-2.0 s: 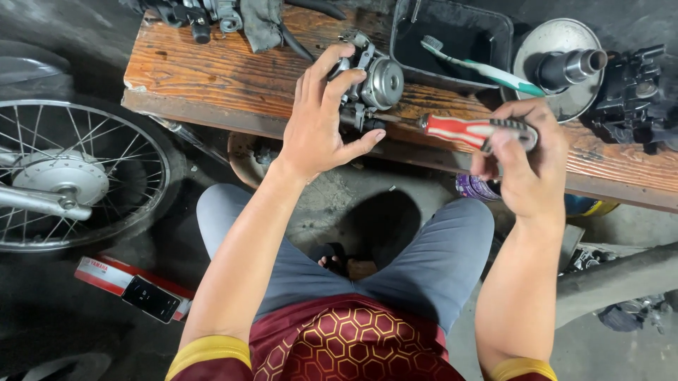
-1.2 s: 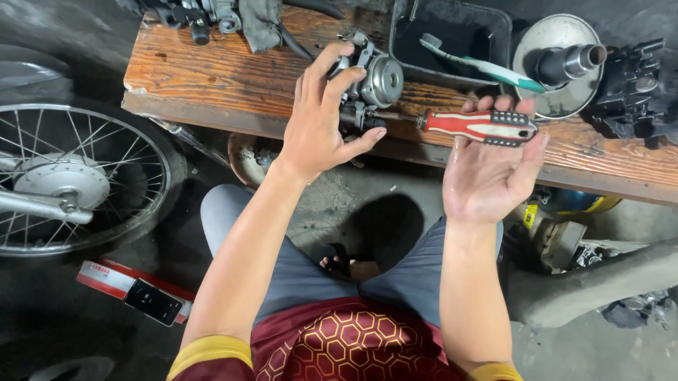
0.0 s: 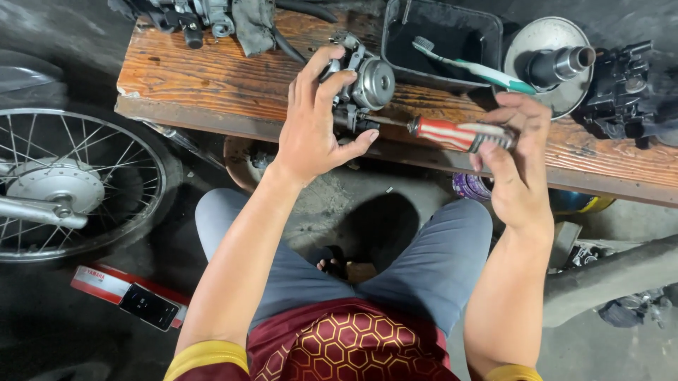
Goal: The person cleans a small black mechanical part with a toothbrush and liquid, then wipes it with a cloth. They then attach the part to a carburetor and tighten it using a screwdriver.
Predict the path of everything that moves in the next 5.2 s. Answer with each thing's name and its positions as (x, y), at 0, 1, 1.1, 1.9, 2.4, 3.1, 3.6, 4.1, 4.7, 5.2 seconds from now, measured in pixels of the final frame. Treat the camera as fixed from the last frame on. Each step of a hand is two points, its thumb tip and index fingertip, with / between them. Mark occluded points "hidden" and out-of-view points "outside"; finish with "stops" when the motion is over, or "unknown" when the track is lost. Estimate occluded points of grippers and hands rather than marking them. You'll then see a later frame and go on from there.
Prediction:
flag-pattern screwdriver: (443, 131) (441, 134) (443, 134) (443, 111) (437, 120) stops
left hand: (377, 129)/(354, 77) (379, 129)/(355, 75) (379, 128)/(355, 74) (386, 119)/(359, 69) stops
right hand: (489, 140)/(502, 104) (503, 122)/(486, 135) (513, 120)/(476, 147) (495, 115)/(484, 105) (487, 110)/(473, 119) (476, 125)/(482, 102) (480, 115)/(467, 115) (483, 117)/(468, 128) (486, 116)/(468, 128) (474, 124)/(474, 112)

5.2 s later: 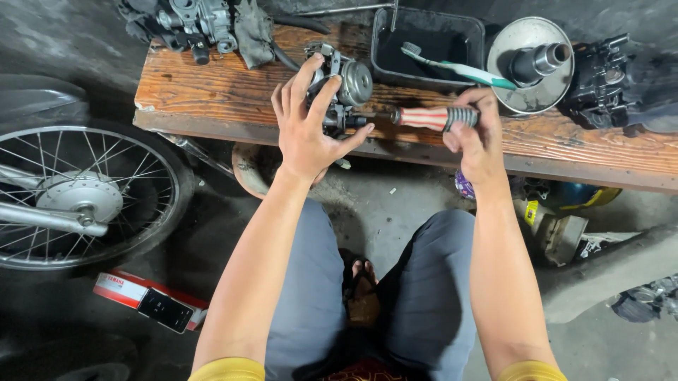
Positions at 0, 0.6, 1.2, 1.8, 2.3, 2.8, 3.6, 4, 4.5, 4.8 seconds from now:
left hand: (374, 120)/(340, 78) (376, 120)/(342, 79) (347, 117)/(343, 79) (349, 121)/(338, 102) (354, 126)/(350, 114) (351, 121)/(345, 111) (362, 120)/(352, 76) (357, 121)/(338, 74) stops
right hand: (455, 121)/(456, 109) (453, 123)/(458, 107) (461, 112)/(449, 120) (450, 118)/(450, 104) (448, 129)/(462, 105) (447, 130)/(449, 101) (467, 117)/(474, 98) (458, 115)/(451, 116) (466, 113)/(459, 110) (457, 125)/(453, 112)

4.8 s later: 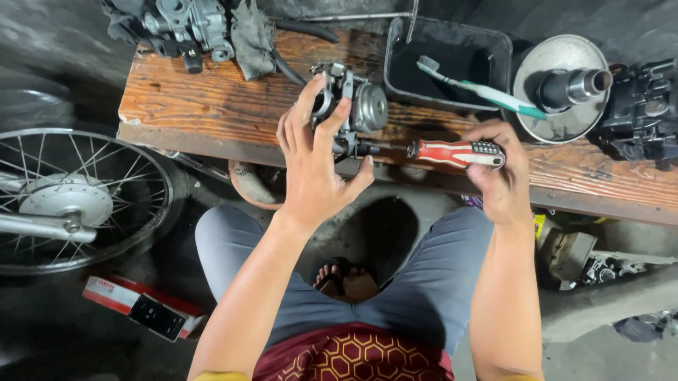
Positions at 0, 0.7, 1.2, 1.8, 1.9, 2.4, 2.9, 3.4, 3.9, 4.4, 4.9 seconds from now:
left hand: (368, 150)/(350, 103) (371, 149)/(352, 101) (369, 150)/(348, 101) (368, 150)/(348, 102) (368, 152)/(348, 101) (373, 151)/(353, 102) (368, 151)/(345, 101) (367, 150)/(342, 101) (388, 144)/(349, 100) stops
right hand: (479, 159)/(474, 142) (481, 159)/(473, 143) (473, 157)/(474, 145) (487, 149)/(477, 139) (479, 157)/(474, 144) (493, 147)/(494, 134) (472, 165)/(472, 130) (483, 151)/(464, 148) (474, 159)/(469, 148) (488, 161)/(493, 133) (495, 149)/(480, 133)

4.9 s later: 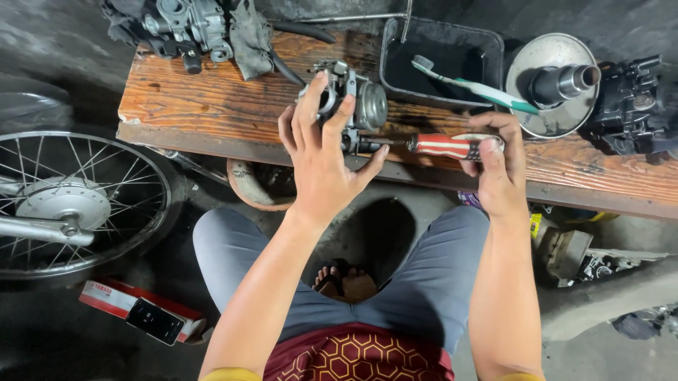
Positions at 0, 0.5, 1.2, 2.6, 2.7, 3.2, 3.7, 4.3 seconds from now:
right hand: (489, 142)/(475, 129) (478, 152)/(475, 125) (495, 138)/(482, 129) (486, 146)/(469, 152) (476, 147)/(460, 145) (491, 147)/(466, 148) (480, 148)/(472, 143) (471, 154)/(468, 137)

